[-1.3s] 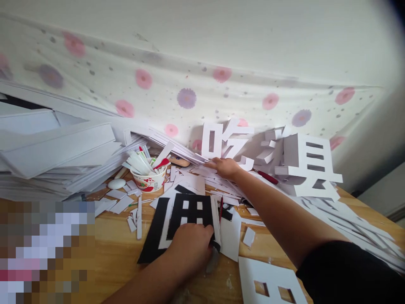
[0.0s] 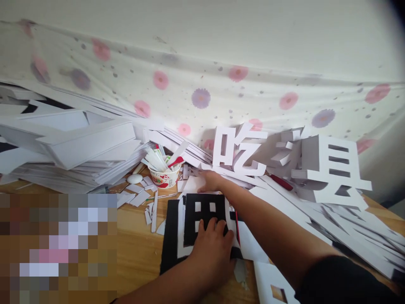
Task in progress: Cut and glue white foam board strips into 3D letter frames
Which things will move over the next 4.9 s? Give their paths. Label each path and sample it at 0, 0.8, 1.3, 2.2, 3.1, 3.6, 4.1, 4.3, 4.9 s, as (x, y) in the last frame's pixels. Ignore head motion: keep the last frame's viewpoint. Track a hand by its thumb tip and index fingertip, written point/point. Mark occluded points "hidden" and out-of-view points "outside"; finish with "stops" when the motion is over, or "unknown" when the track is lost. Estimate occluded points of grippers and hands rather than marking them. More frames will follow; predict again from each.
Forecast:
stack of black and white cutout sheets: (195, 224) (181, 210) stops
white foam square with one hole: (193, 185) (296, 251) (299, 262) (194, 181) (192, 183) stops
white foam square with four holes: hidden hidden hidden hidden hidden hidden (282, 192) (282, 192) (282, 182)
bunch of white foam offcuts: (291, 203) (291, 203) (291, 203) (291, 203) (283, 188) (271, 184) (304, 178) (310, 178) (285, 184)
left hand: (236, 264)/(233, 237) (287, 271)/(274, 233) (310, 263)/(298, 256) (199, 184)/(195, 180) (211, 212)/(210, 202) (212, 207)/(210, 197) (212, 217)/(211, 206) (213, 215)/(212, 207) (214, 217)/(213, 211)
right hand: (197, 182)/(197, 177) outside/(333, 303) (354, 281)/(330, 274) (338, 299)/(324, 293) (296, 196)/(295, 190) (278, 203)/(275, 193) (285, 174)/(286, 169) (286, 174)/(283, 171) (278, 200)/(271, 199)

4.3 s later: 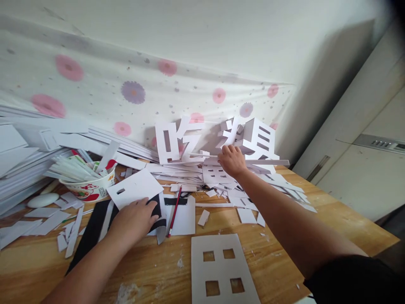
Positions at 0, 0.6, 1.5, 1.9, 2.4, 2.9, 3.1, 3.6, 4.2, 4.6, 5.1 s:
white foam square with four holes: (221, 269) (221, 269) (221, 269) (221, 269) (221, 269) (221, 269) (221, 269) (221, 269) (228, 286) outside (90, 270)
white foam square with four holes: (218, 175) (218, 167) (219, 157) (223, 181) (225, 278) (225, 282) (223, 282) (263, 225) (255, 238) (254, 245) (235, 281)
bunch of white foam offcuts: (237, 160) (223, 168) (210, 157) (227, 164) stops
left hand: (155, 215)/(157, 207) (156, 216)/(158, 211) (156, 215)/(156, 211) (170, 211)/(172, 208) (201, 244)/(206, 238) (195, 250)/(199, 244) (195, 260)/(199, 246) (213, 286)/(213, 255) outside outside (76, 302)/(87, 276)
right hand: (219, 160)/(218, 158) (217, 184)/(214, 184) (229, 155)/(230, 150) (243, 178)/(241, 178) outside outside/(247, 290) outside/(245, 292) (292, 266)/(283, 244) (283, 284)/(271, 255) (279, 281)/(269, 262) outside/(253, 298)

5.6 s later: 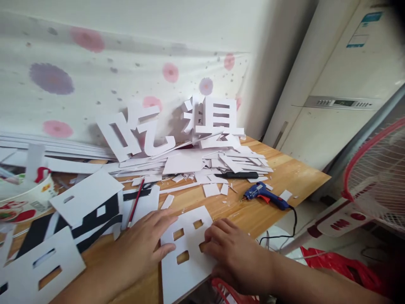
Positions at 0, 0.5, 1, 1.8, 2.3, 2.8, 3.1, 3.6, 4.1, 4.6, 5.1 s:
white foam square with four holes: (189, 249) (188, 237) (190, 234) (188, 239) (190, 245) stops
short white foam strip: hidden hidden hidden hidden (215, 138) (209, 148) (188, 200) (189, 204) (176, 219) (153, 248) (143, 252)
left hand: (170, 245)/(178, 220) (166, 233)/(170, 221) (167, 235)/(172, 225) (163, 234)/(171, 228) (158, 235)/(166, 230) (139, 205)/(144, 195) (113, 191)/(133, 191) (152, 222)/(149, 229) (142, 240)/(150, 244) (145, 259)/(166, 244) (127, 243)/(166, 228)
right hand: (211, 274)/(201, 252) (211, 243)/(205, 224) (210, 194)/(212, 190) (220, 171)/(222, 166) (206, 137)/(208, 131) (249, 146)/(249, 149) (245, 181)/(244, 183) (235, 180)/(232, 181) (224, 186)/(222, 186) (213, 197)/(207, 189) (215, 198)/(209, 176)

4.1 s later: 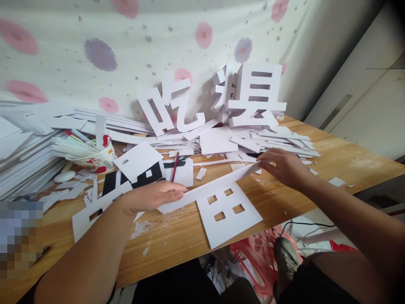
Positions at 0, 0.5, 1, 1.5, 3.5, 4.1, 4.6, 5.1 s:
short white foam strip: (212, 186) (197, 204) (189, 204) (196, 206) (236, 162) (225, 167) hidden hidden
long white foam strip: hidden hidden hidden hidden (137, 130) (65, 55) (20, 50) (163, 137)
left hand: (187, 195)/(191, 201) (193, 209)/(206, 202) (180, 194)/(205, 190) (169, 184)/(208, 200) (135, 126)/(130, 125) (77, 54)/(68, 56) (65, 81)/(32, 85) (138, 129)/(118, 139)
right hand: (260, 162)/(256, 163) (248, 171)/(241, 163) (250, 173)/(247, 150) (247, 190)/(242, 169) (268, 170)/(265, 156) (261, 174)/(256, 158) (240, 150)/(258, 111) (257, 178)/(253, 150)

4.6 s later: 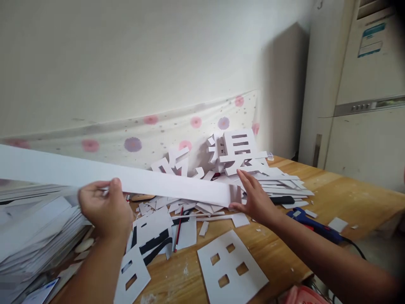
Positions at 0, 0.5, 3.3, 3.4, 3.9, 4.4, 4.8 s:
long white foam strip: (114, 176) (171, 202) hidden hidden (216, 160) (155, 179) (108, 198)
long white foam strip: hidden hidden hidden hidden (91, 166) (109, 194) (59, 207)
left hand: (126, 183)/(113, 188) (156, 200)/(144, 208) unknown
right hand: (232, 202)/(236, 172) (253, 229)/(241, 202) unknown

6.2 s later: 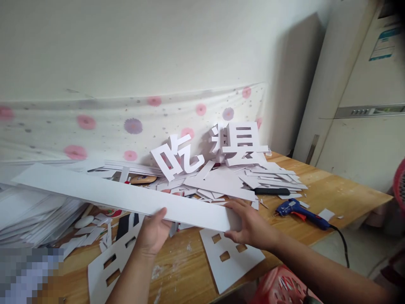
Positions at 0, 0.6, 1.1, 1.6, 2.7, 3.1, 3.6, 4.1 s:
long white foam strip: (130, 197) (135, 202) (147, 202) (155, 203) (143, 196) (86, 137) (56, 117) (86, 169)
long white foam strip: (9, 173) hidden hidden hidden (151, 209) (131, 203) (137, 204) (123, 204)
left hand: (167, 205)/(167, 192) (177, 223)/(174, 194) (177, 220)/(174, 195) (174, 218)/(173, 194) (176, 217)/(177, 200) (170, 219)/(172, 203) stops
right hand: (228, 235)/(222, 209) (239, 243)/(231, 208) (241, 223)/(233, 202) (247, 208)/(237, 225) (232, 219)/(226, 204) (174, 148)/(182, 155) (157, 134)/(164, 140) (168, 201)/(171, 188)

